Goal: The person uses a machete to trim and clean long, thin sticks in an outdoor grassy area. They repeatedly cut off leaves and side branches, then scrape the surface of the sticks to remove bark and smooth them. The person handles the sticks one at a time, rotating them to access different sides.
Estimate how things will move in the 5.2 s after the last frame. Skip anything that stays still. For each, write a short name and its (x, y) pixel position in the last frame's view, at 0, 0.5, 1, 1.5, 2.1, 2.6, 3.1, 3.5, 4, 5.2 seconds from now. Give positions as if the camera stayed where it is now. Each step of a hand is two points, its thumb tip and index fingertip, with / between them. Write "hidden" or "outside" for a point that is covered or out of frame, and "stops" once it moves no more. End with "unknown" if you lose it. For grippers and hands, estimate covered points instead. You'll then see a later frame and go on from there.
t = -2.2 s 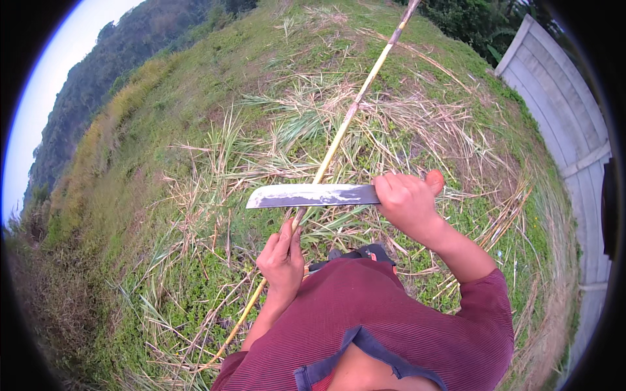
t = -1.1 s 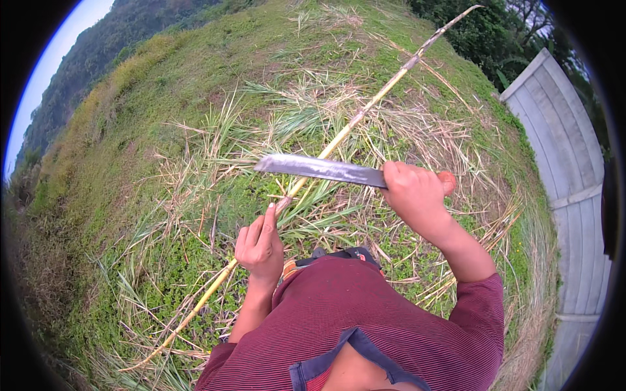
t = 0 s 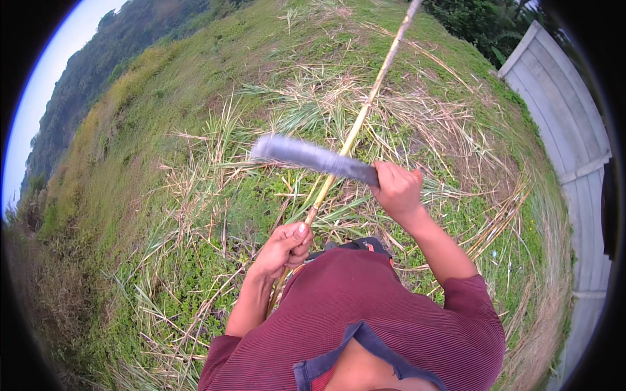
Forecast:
machete with reddish-brown handle: (340, 166) (365, 129) (368, 112) (354, 152) (446, 58) (449, 51) (410, 84) (452, 85) (426, 84) (342, 182)
long thin yellowish cane stick: (325, 191) (330, 191) (327, 178) (329, 177) (352, 167) (356, 154) (354, 164) (361, 178) (345, 186) (326, 169)
left hand: (304, 225)/(304, 243) (299, 235)/(295, 258) (296, 233)/(293, 257) (294, 245)/(290, 268) (282, 274)/(277, 291) (278, 286)/(271, 301) (283, 285)/(273, 299) (284, 291)/(273, 304) (290, 286)/(286, 287) (316, 224)/(313, 234)
right hand: (379, 166)/(383, 162) (400, 142)/(405, 140) (406, 130)/(406, 131) (394, 131)/(397, 128) (449, 85)/(452, 85) (466, 79)/(468, 77) (447, 86)/(444, 84) (445, 87)/(436, 93) (410, 87)/(400, 89) (380, 165)/(385, 167)

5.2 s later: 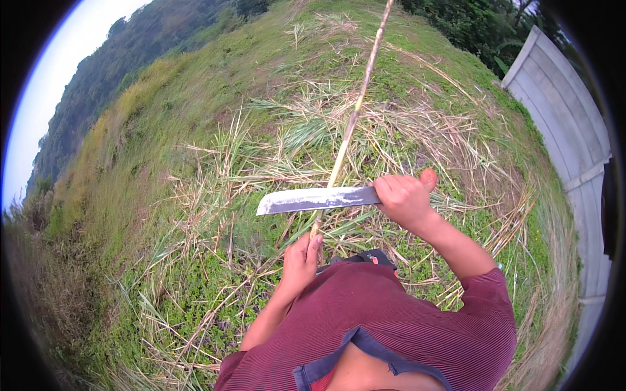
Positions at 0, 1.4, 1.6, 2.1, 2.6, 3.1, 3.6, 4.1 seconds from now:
machete with reddish-brown handle: (346, 196) (405, 60) (392, 66) (451, 41) (466, 64) (456, 95) (458, 108) (491, 97)
long thin yellowish cane stick: (331, 184) (340, 153) (333, 150) (355, 145) (387, 138) (423, 151) (445, 136) (441, 129)
left hand: (320, 237)/(317, 246) (311, 253)/(311, 262) (305, 260)/(305, 276) (313, 274)/(311, 293) (346, 259)/(344, 269) (386, 250)/(372, 249) (437, 143)/(431, 145) (440, 131)/(439, 143)
right hand: (382, 180)/(388, 182) (421, 91)/(429, 96) (413, 86)/(421, 89) (455, 57)/(463, 59) (459, 67)/(454, 77) (441, 91)/(443, 96) (454, 115)/(447, 117) (488, 102)/(483, 105)

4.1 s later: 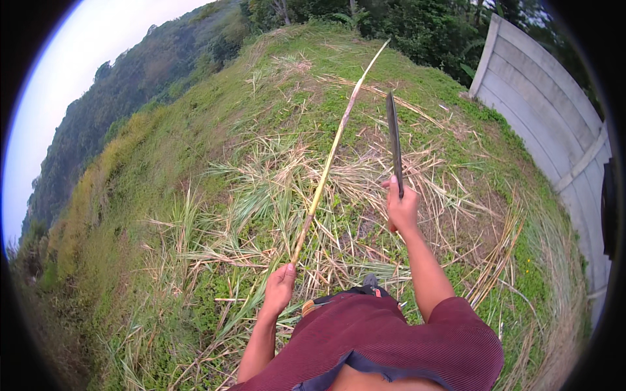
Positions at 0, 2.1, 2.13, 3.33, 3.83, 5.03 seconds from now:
machete with reddish-brown handle: (397, 164) (393, 107) (389, 110) (404, 108) (319, 247) (352, 190)
long thin yellowish cane stick: (296, 256) (307, 267) (306, 269) (306, 275) (310, 259) (328, 253)
left hand: (290, 264)/(293, 279) (301, 271)/(299, 292) (301, 271)/(299, 293) (306, 281)/(303, 294) (312, 259)/(317, 266) (324, 243)/(325, 261)
right hand: (389, 178)/(382, 184) (404, 135)/(411, 135) (405, 134)/(412, 134) (412, 132)/(422, 136) (352, 248)/(355, 245) (385, 203)/(390, 203)

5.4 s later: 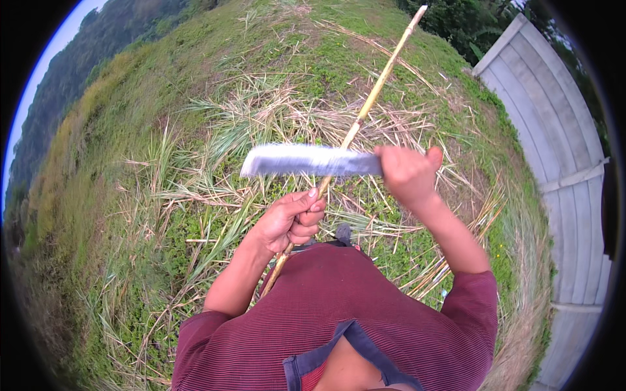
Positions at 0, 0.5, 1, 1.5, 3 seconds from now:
machete with reddish-brown handle: (342, 163) (391, 105) (354, 150) (424, 126) (387, 125)
long thin yellowish cane stick: (316, 198) (315, 197) (331, 200) (354, 182) (352, 168)
left hand: (313, 189)/(311, 209) (311, 188)/(312, 206) (332, 190)/(317, 210) (343, 191)/(323, 207) (330, 193)/(332, 211)
right hand: (388, 142)/(394, 147) (410, 131)/(416, 140) (391, 162)/(397, 164) (424, 166)/(429, 167) (414, 158)/(416, 154)

